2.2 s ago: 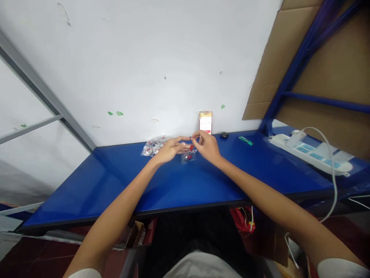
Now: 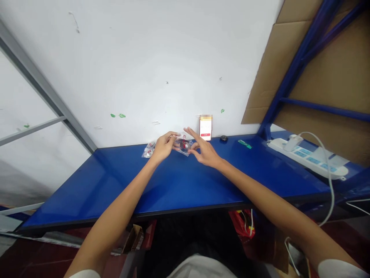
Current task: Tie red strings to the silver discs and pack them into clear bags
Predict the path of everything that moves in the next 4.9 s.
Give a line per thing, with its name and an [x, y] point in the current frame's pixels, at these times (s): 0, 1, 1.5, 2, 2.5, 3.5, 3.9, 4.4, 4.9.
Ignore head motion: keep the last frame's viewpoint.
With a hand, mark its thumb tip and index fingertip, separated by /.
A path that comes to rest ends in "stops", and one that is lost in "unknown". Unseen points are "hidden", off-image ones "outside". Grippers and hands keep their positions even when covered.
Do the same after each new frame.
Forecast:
clear zip bag: [184, 145] [184, 146] [185, 150] stops
silver disc with red string: [184, 145] [184, 146] [186, 152] [188, 151] [185, 154] [185, 154] [184, 151] [186, 151] [186, 153]
left hand: [178, 135]/[180, 135] [180, 142]/[181, 142] [185, 144]/[183, 140] [184, 142]/[184, 141] [182, 142]/[186, 145] [185, 145]/[187, 147] [184, 142]/[186, 142] [184, 145]/[185, 143] [185, 146]/[186, 144]
right hand: [190, 151]/[188, 128] [189, 149]/[192, 145] [187, 149]/[186, 147] [190, 143]/[189, 145] stops

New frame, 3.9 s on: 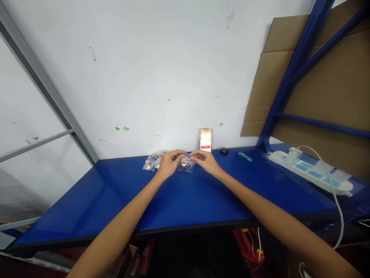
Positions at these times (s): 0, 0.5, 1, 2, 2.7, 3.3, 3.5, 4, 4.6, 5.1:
silver disc with red string: [185, 164] [188, 164] [188, 165] [188, 168] [187, 168] [187, 166] [186, 165] [186, 165] [188, 168] [188, 171]
left hand: [185, 155]/[187, 154] [186, 157]/[187, 156] [186, 158]/[187, 156] [185, 163]/[186, 162] [185, 162]/[185, 162] [186, 163]/[185, 162] [185, 160]/[184, 160] [184, 159]/[185, 160] [188, 162]/[188, 164] [186, 165]/[189, 167]
right hand: [191, 158]/[189, 157] [192, 157]/[190, 155] [191, 157]/[189, 157] [190, 161]/[187, 161] [192, 164]/[189, 165] [191, 162]/[190, 161] [190, 160]/[190, 159] [190, 160]/[190, 159] [191, 160]/[190, 160] [187, 160]/[187, 162]

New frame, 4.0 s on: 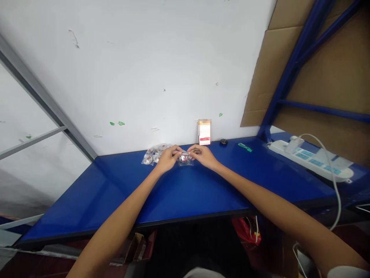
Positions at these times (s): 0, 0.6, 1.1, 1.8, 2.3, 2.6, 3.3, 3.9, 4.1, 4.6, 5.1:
clear zip bag: [185, 158] [187, 160] [185, 162] [184, 161] [184, 160] [184, 161] [183, 156] [182, 155] [184, 155] [181, 161] [178, 151]
silver disc with red string: [184, 158] [187, 162] [187, 165] [185, 162] [183, 162] [184, 162] [182, 158] [183, 156] [185, 159] [177, 161] [182, 160]
left hand: [183, 153]/[183, 153] [186, 155]/[187, 157] [185, 159]/[187, 160] [180, 157]/[182, 159] [182, 154]/[182, 157] [183, 156]/[183, 159] [183, 159]/[182, 156] [163, 149]/[160, 144] [180, 155]/[178, 153] [182, 166]/[182, 156] [171, 146]/[171, 142]
right hand: [188, 153]/[188, 153] [189, 153]/[189, 153] [185, 153]/[185, 155] [188, 151]/[186, 160] [187, 157]/[189, 162] [187, 157]/[189, 162] [188, 153]/[187, 154] [186, 157]/[184, 158] [186, 151]/[187, 153] [186, 158]/[186, 155] [186, 163]/[182, 157]

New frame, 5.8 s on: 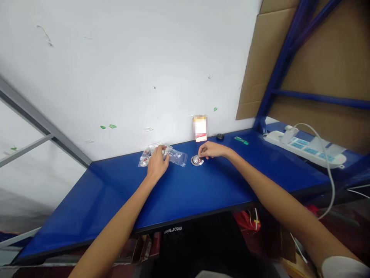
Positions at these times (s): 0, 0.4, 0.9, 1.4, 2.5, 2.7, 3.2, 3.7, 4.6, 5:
clear zip bag: [178, 158] [181, 159] [180, 159] [180, 158] [134, 140] [131, 145] [126, 158] stops
silver disc with red string: [198, 159] [203, 156] stops
clear zip bag: hidden hidden hidden hidden hidden hidden hidden [156, 153] [153, 142] [184, 171]
silver disc with red string: hidden hidden hidden hidden hidden hidden hidden hidden [151, 146] [185, 172]
left hand: [168, 153]/[167, 148] [175, 157]/[177, 155] [175, 159]/[178, 158] [175, 158]/[178, 159] [130, 142]/[132, 139] [127, 152]/[129, 151] [143, 151]/[143, 150] [163, 154]/[160, 148] [152, 143]/[155, 144] [174, 148]/[176, 152]
right hand: [198, 159]/[199, 158] [206, 154]/[207, 154] [206, 149]/[206, 149] [196, 158]/[195, 157] [194, 158]/[190, 156] [194, 158]/[192, 157] [194, 157]/[192, 157] [193, 156]/[192, 157] [187, 152]/[184, 149] [178, 162]/[176, 157]

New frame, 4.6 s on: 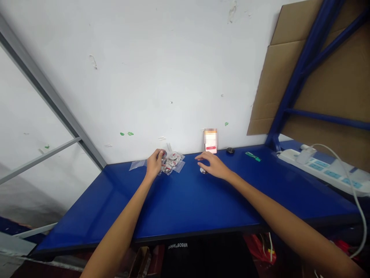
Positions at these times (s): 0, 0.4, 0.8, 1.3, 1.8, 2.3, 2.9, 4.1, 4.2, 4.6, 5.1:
clear zip bag: [166, 151] [195, 182] [199, 173] [208, 160] hidden hidden hidden hidden hidden hidden hidden
silver disc with red string: [163, 154] [196, 184] [197, 175] [197, 173] [192, 169] [197, 171] [198, 178] [214, 174] stops
silver disc with red string: hidden hidden hidden hidden hidden [192, 166] [211, 166] stops
left hand: [165, 152]/[167, 154] [186, 159]/[187, 163] [194, 171]/[192, 164] [198, 177]/[200, 170] [192, 170]/[190, 163] [194, 170]/[190, 169] [200, 180]/[193, 183] [216, 194]/[220, 181] [216, 193]/[219, 180] [215, 193]/[217, 181] [208, 183]/[210, 176]
right hand: [198, 164]/[195, 160] [189, 173]/[186, 168] [193, 163]/[192, 159] [201, 154]/[200, 151] [195, 168]/[194, 167] [199, 170]/[196, 166] [210, 165]/[210, 165] [209, 162]/[208, 162] [209, 162]/[208, 162] [210, 166]/[207, 163] [209, 161]/[206, 157]

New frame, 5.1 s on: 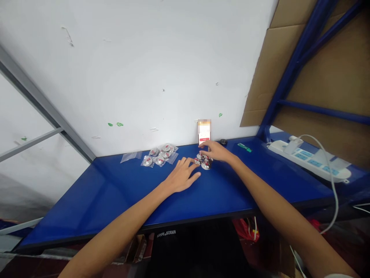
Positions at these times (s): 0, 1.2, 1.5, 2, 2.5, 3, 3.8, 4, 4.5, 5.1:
clear zip bag: hidden hidden hidden [167, 155] [165, 154] [180, 155] [180, 153] [175, 148] [130, 152] [132, 153]
silver disc with red string: hidden hidden hidden hidden hidden [177, 161] [182, 158] [190, 158] [190, 156] [193, 158]
left hand: [200, 173]/[202, 167] [130, 154]/[126, 145] [135, 148]/[134, 144] [168, 156]/[171, 156] [167, 156]/[169, 155] [178, 153]/[178, 152] [176, 149]/[177, 145] [165, 142]/[165, 138] [125, 153]/[119, 151] [188, 162]/[192, 156]
right hand: [202, 152]/[199, 148] [196, 152]/[194, 147] [195, 153]/[192, 150] [195, 157]/[189, 155] [194, 158]/[188, 157] [184, 160]/[184, 151] [185, 159]/[182, 157] [184, 162]/[182, 160] [187, 155]/[186, 156] [186, 159]/[190, 160]

